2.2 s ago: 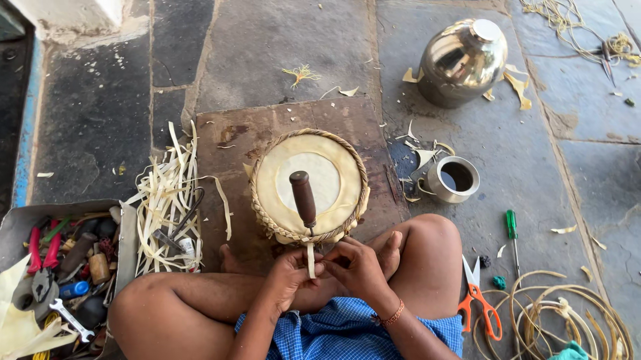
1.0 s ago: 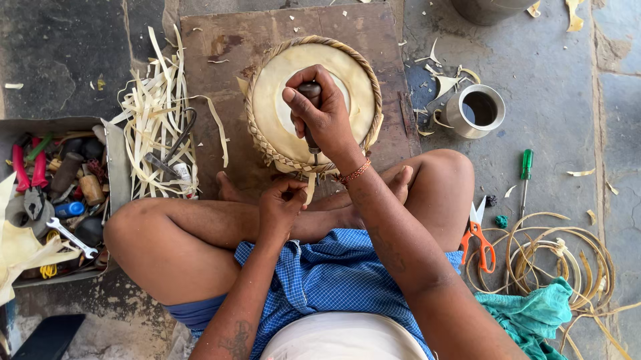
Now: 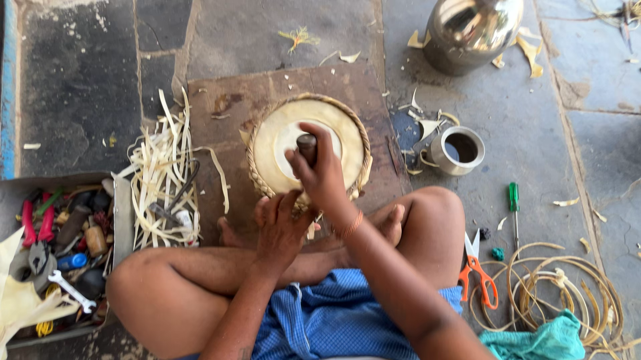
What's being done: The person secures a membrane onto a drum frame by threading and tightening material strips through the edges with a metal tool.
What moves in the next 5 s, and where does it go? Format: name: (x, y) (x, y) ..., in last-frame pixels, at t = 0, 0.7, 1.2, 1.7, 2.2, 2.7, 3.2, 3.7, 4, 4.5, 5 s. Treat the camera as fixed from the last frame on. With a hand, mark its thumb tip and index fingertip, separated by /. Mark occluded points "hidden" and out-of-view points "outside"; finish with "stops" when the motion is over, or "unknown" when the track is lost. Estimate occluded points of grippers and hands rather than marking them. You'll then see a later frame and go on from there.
tabla drum with hide membrane: (309, 152) (302, 152) (320, 149) (315, 148) (303, 150) (310, 147) (316, 154) (320, 149) stops
wooden-handled awl: (307, 160) (360, 284) (373, 292) (373, 292) (373, 292) (376, 286) (409, 155) (377, 157) (371, 162) (369, 159) (359, 176)
rawhide lacing strip: (311, 230) hidden hidden (354, 203) (354, 184) (338, 161) stops
left hand: (311, 222)/(315, 206) (310, 212)/(310, 195) (316, 209)/(314, 199) (328, 208)/(315, 200) (330, 209)/(320, 200) (331, 214)/(336, 198) (342, 227)/(345, 213) (348, 223)/(347, 206) (349, 222)/(347, 206) (348, 222)/(349, 206) (350, 222)/(342, 214)
right hand: (291, 155)/(303, 133) (343, 308)/(329, 287) (329, 209)/(328, 201) (333, 209)/(329, 195) (375, 166)/(366, 161) (360, 309)/(353, 286) (441, 137)/(422, 125) (398, 146)/(386, 131) (389, 163)/(371, 143) (389, 157)/(358, 148) (342, 190)/(347, 177)

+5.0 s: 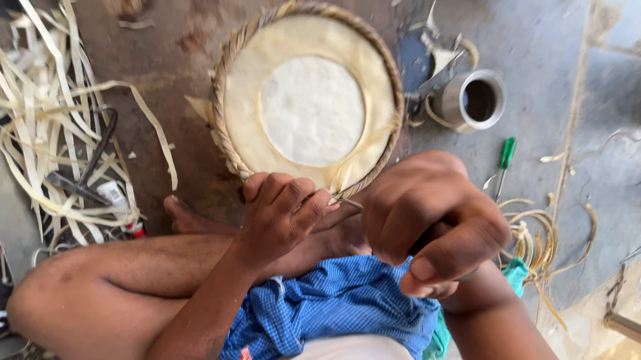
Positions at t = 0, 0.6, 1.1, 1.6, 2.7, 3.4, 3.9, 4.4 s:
tabla drum with hide membrane: (309, 105) (300, 96) (300, 97) (300, 89) (288, 108) (286, 135) (278, 132) (274, 125)
wooden-handled awl: (426, 240) (416, 271) (410, 255) (415, 226) (347, 259) (332, 285) (332, 285) (322, 266)
rawhide lacing strip: (359, 158) (359, 158) (359, 158) (359, 158) (347, 169) (335, 246) (324, 244) (312, 228)
left hand: (337, 206)/(328, 198) (325, 198)/(329, 195) (332, 191)/(326, 186) (334, 189)/(324, 185) (321, 165)/(316, 150) (309, 209)/(319, 205) (328, 239)/(321, 234) (291, 211)/(274, 217)
right hand: (419, 312)/(422, 269) (419, 294)/(404, 240) (410, 278)/(398, 240) (411, 239)/(401, 201) (364, 264)/(339, 226) (327, 232)/(317, 224) (328, 238)/(315, 215) (310, 285)/(310, 230)

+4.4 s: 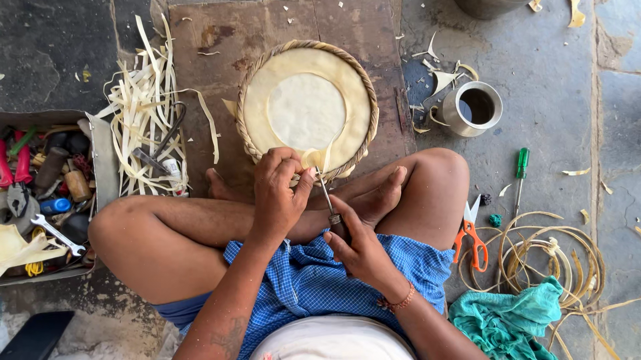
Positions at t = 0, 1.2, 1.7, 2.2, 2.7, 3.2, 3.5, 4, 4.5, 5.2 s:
tabla drum with hide membrane: (306, 110) (309, 115) (310, 115) (316, 115) (316, 106) stops
wooden-handled awl: (339, 226) (385, 274) (385, 224) (385, 224) (383, 225) (379, 233) (423, 160) (357, 123) (363, 186) (392, 216)
rawhide lacing strip: (319, 162) (315, 172) (303, 185) (311, 193) (334, 184) stops
left hand: (313, 169)/(301, 172) (314, 186)/(306, 181) (306, 173)/(298, 161) (302, 147)/(301, 142) (300, 172)/(306, 155) (327, 179)/(324, 173) (329, 182)/(325, 174) (326, 178)/(327, 171) (331, 176)/(328, 169) (332, 175)/(331, 170)
right hand: (326, 238)/(332, 198) (377, 289)/(370, 263) (308, 197)/(318, 207) (323, 198)/(313, 208) (394, 232)/(387, 214) (394, 247)/(389, 222) (482, 165)/(486, 134) (412, 146)/(420, 121) (381, 228)/(397, 211) (398, 239)/(397, 207)

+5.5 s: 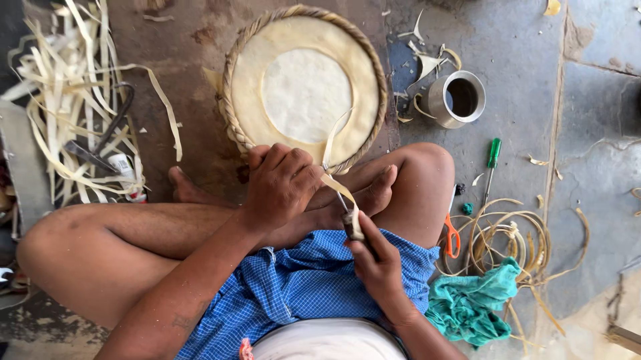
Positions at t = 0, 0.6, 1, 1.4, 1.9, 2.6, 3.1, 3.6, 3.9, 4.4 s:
tabla drum with hide membrane: (303, 92) (271, 74) (271, 89) (268, 95) (266, 97) (270, 90) (264, 87) (281, 77) stops
wooden-handled awl: (357, 230) (315, 259) (315, 259) (315, 259) (315, 259) (314, 234) (312, 230) (345, 237) (321, 237) (321, 237)
rawhide lacing strip: (346, 192) (317, 167) (314, 182) (310, 184) (310, 191) (304, 182) (303, 180) (301, 179) (297, 191) (291, 183)
left hand: (321, 176)/(318, 170) (304, 124)/(297, 111) (307, 131)/(299, 133) (302, 148)/(300, 147) (316, 167)/(304, 165) (282, 151)/(271, 158) (297, 155)/(285, 157) (273, 170)/(280, 155) (276, 167)/(275, 156) (278, 160)/(272, 155)
right hand: (354, 243)/(361, 211) (344, 230)/(337, 207) (329, 217)/(320, 199) (342, 183)/(338, 169) (321, 173)/(320, 176) (309, 209)/(299, 197) (317, 209)/(304, 212) (350, 230)/(340, 211) (298, 184)/(307, 196) (330, 178)/(320, 197)

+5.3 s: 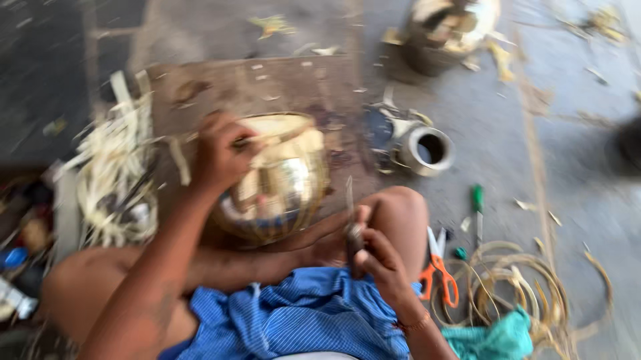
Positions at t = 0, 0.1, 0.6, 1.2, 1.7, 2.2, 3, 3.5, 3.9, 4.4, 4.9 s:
tabla drum with hide membrane: (272, 175) (257, 177) (261, 172) (263, 174) (264, 162) (262, 163) (260, 163) (265, 178) (260, 175) stops
wooden-handled awl: (355, 243) (339, 235) (313, 207) (301, 211) (311, 210) (312, 221) (295, 204) (303, 223) stops
rawhide lacing strip: (255, 110) (252, 95) (252, 95) (252, 95) (264, 138) (269, 134) (262, 145) (284, 182) (271, 145) (264, 144) (264, 143)
left hand: (261, 146)/(249, 138) (257, 136)/(246, 136) (274, 133)/(261, 138) (276, 134)/(261, 142) (292, 154)/(266, 145) (292, 160)/(263, 148) (280, 157)/(269, 151) (277, 167)/(276, 165) (270, 146)/(262, 147) (281, 151)/(268, 153) (277, 153)/(264, 157)
right hand: (354, 256)/(349, 235) (343, 245)/(337, 222) (315, 215)/(317, 188) (308, 214)/(306, 192) (317, 209)/(307, 193) (317, 214)/(307, 198) (294, 226)/(299, 193) (294, 186)/(293, 184) (297, 154)/(285, 143) (293, 154)/(282, 133) (295, 149)/(289, 140)

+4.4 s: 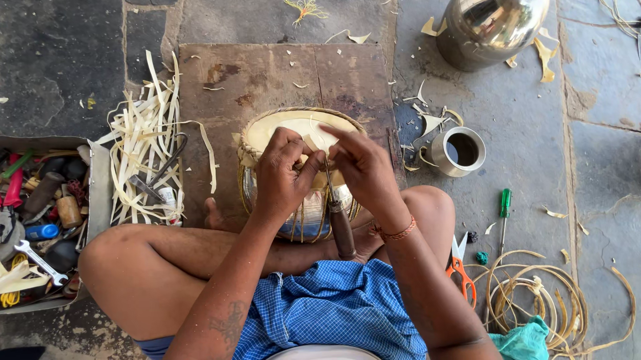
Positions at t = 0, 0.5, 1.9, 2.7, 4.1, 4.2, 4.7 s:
tabla drum with hide membrane: (303, 172) (303, 171) (313, 172) (320, 171) (317, 157) stops
wooden-handled awl: (340, 227) (340, 227) (371, 280) (356, 226) (371, 222) (371, 222) (356, 236)
rawhide lacing strip: (311, 145) (311, 144) hidden (337, 130) stops
left hand: (325, 152)/(311, 153) (320, 154)/(307, 157) (317, 149)/(317, 142) (324, 170)/(321, 149) (361, 169)/(331, 148) (361, 170)/(331, 147) (354, 162)/(325, 149)
right hand: (336, 154)/(326, 132) (339, 149)/(333, 140) (361, 290)/(361, 281) (347, 220)/(358, 218) (367, 232)/(366, 202) (366, 231)/(369, 199) (352, 226)/(352, 198)

